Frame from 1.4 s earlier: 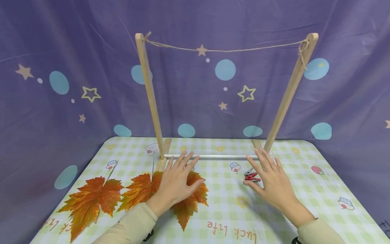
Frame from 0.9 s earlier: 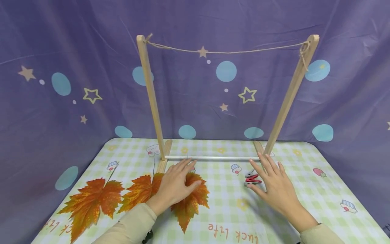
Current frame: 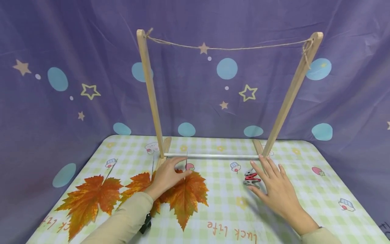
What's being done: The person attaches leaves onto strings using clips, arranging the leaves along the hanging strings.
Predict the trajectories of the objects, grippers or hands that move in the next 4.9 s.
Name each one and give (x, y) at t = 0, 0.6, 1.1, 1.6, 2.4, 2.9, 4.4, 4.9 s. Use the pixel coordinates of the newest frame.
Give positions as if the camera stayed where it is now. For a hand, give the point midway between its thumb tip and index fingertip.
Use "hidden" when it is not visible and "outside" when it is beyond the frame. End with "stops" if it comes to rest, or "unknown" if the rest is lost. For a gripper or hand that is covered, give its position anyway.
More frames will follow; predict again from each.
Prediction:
orange maple leaf: (185, 195) (185, 195) (185, 194) (185, 193) (185, 193) (184, 194) (188, 183) (189, 168)
left hand: (185, 165) (184, 166) (184, 168) (184, 168) (184, 169) (184, 169) (187, 155) (186, 140)
right hand: (245, 174) (245, 174) (245, 176) (244, 181) (247, 183) (248, 184) (249, 187) (249, 187)

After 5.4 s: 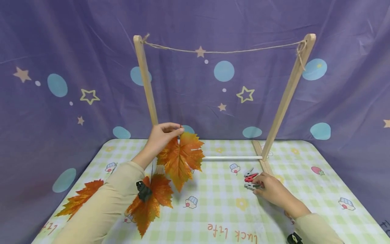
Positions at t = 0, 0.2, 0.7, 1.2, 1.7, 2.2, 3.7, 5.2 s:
orange maple leaf: (180, 157) (180, 152) (179, 135) (178, 121) (175, 115) (174, 111) (176, 108) (177, 107)
gray clothespin: (252, 186) (252, 187) (252, 187) (252, 187) (252, 187) (249, 187) (228, 134) (194, 75)
left hand: (179, 129) (177, 125) (173, 110) (170, 94) (166, 87) (166, 81) (169, 77) (167, 75)
right hand: (248, 189) (248, 188) (248, 188) (249, 189) (250, 190) (246, 186) (225, 133) (192, 74)

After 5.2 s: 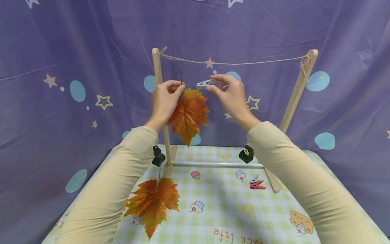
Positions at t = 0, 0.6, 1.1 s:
gray clothespin: (205, 84) (194, 66) (192, 57)
right hand: (204, 83) (192, 64) (189, 55)

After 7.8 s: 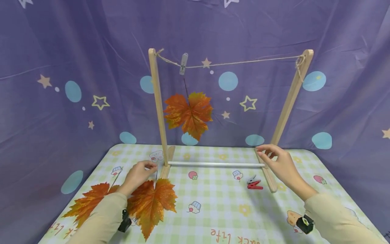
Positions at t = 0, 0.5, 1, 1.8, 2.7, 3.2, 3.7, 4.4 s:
orange maple leaf: (152, 203) (152, 203) (152, 203) (152, 200) (152, 200) (152, 199) (155, 200) (170, 198)
left hand: (153, 168) (152, 174) (152, 178) (150, 173) (150, 171) (152, 167) (157, 167) (174, 166)
right hand: (253, 151) (255, 166) (253, 177) (249, 185) stops

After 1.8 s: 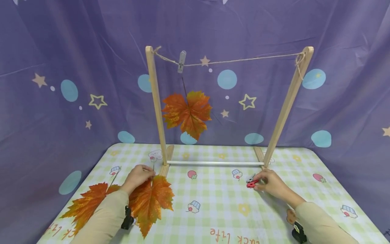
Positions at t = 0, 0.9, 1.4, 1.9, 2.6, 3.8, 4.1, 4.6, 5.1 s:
orange maple leaf: (151, 200) (151, 200) (151, 199) (154, 200) (168, 198) (191, 184) (192, 178) (195, 168) (199, 157)
left hand: (149, 173) (149, 171) (151, 166) (156, 167) (173, 165) (192, 152) (192, 146) (194, 136) (196, 127)

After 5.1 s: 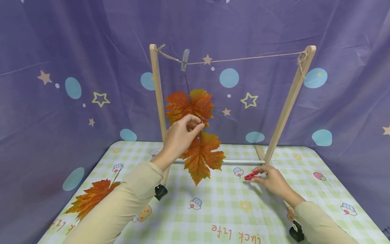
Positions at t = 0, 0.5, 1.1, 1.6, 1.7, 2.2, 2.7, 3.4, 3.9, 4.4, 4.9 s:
orange maple leaf: (202, 154) (207, 143) (213, 133) (216, 126) (215, 125) (215, 120) (212, 117) stops
red clothespin: (252, 176) (250, 175) (252, 174) (252, 172) (252, 172) (251, 164) (248, 147) (245, 130) (241, 116) (234, 98) (228, 80)
left hand: (199, 124) (203, 114) (210, 102) (212, 96) (212, 95) (213, 89) (210, 86) stops
right hand: (247, 176) (245, 175) (247, 174) (248, 172) (248, 171) (248, 162) (247, 147) (243, 130) (239, 116) (232, 99) (227, 80)

